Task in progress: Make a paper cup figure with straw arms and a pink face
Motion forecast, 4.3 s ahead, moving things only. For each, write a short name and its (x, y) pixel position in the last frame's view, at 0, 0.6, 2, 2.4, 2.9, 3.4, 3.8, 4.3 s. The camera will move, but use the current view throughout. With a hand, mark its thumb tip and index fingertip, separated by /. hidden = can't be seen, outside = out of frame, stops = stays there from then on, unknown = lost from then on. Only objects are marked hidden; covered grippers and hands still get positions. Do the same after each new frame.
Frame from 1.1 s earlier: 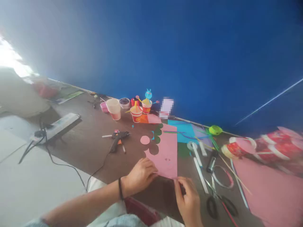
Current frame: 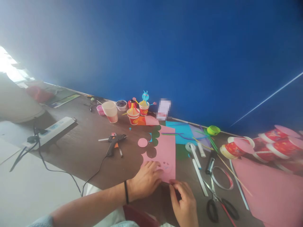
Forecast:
left hand: (159, 179)/(163, 174) (150, 179)/(152, 168) (162, 190)/(155, 192) (154, 189)/(160, 184) (149, 192)/(157, 188) (151, 194)/(157, 191) (157, 198)/(162, 196) (158, 191)/(157, 191)
right hand: (172, 187)/(171, 188) (165, 190)/(165, 183) (174, 188)/(173, 190) (176, 191)/(175, 193) (176, 190)/(174, 195) (180, 193)/(178, 196) (186, 194)/(185, 198) (178, 192)/(177, 191)

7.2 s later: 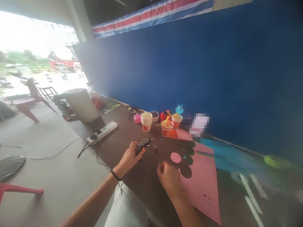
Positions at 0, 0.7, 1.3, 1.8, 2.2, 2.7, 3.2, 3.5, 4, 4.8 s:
black hot glue gun: (141, 145) (147, 143) (147, 143) (141, 143) (144, 144) (154, 146) stops
black and clear pen: (158, 158) (169, 153) (169, 153) (169, 153) (169, 153) (169, 154) (184, 164) (199, 187) outside (262, 214)
black and silver lighter: (282, 210) (282, 210) (281, 202) (253, 184) (155, 149) (159, 155) stops
left hand: (141, 151)/(139, 146) (148, 152)/(144, 144) (148, 152)/(144, 144) (140, 150)/(138, 145) (145, 150)/(143, 145) (153, 152)/(153, 147) (155, 154)/(152, 146) (177, 168)/(175, 162) outside outside
right hand: (161, 165)/(162, 169) (260, 223)/(264, 226) (273, 203)/(280, 212) (241, 183)/(242, 189) (155, 154)/(158, 157) (168, 160)/(171, 163) (183, 177)/(186, 188) (198, 209)/(200, 221) outside/(214, 224) (255, 200)/(241, 199)

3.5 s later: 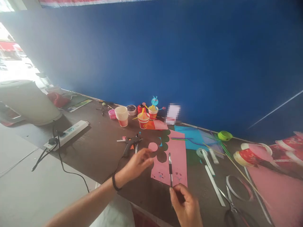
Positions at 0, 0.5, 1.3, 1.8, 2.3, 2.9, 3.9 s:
black and clear pen: (170, 170) (198, 208) (212, 178) (196, 174) (194, 172) stops
left hand: (151, 158)/(151, 153) (179, 204)/(174, 203) (172, 211)/(176, 208) (182, 200)/(183, 194) (180, 202)/(181, 194) stops
right hand: (170, 189)/(171, 199) (186, 203)/(182, 197) (208, 169)/(201, 171) (185, 165)/(184, 171) stops

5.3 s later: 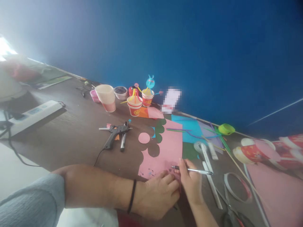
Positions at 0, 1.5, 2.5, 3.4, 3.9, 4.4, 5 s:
black and clear pen: (191, 170) (191, 170) (194, 169) (203, 172) (199, 174) (196, 173) (197, 172)
left hand: (170, 205)/(175, 194) (170, 205)/(174, 193) (170, 204)/(174, 191) (170, 205)/(177, 190) (171, 205)/(179, 188) stops
right hand: (180, 160)/(178, 167) (182, 160)/(180, 168) (183, 159)/(181, 168) (198, 160)/(192, 170) (189, 161)/(186, 169) (187, 161)/(186, 170) (186, 160)/(185, 170)

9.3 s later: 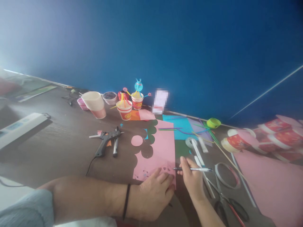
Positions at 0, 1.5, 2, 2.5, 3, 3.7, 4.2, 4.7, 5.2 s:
black and clear pen: (192, 169) (212, 179) outside (203, 223) outside (192, 224) (195, 170) (196, 179) (196, 179)
left hand: (166, 205)/(174, 186) (171, 201)/(175, 191) (163, 216)/(166, 215) (158, 211)/(168, 210) (158, 217)/(168, 208) (156, 209)/(167, 184) (140, 198)/(145, 192) (130, 179)/(135, 179) (131, 178)/(137, 174)
right hand: (181, 158)/(181, 167) (200, 164)/(197, 169) (213, 219)/outside (204, 203)/(193, 224) (185, 208)/(178, 220) (182, 204)/(176, 214) (183, 198)/(194, 172) (168, 201)/(172, 189) (160, 200)/(163, 188)

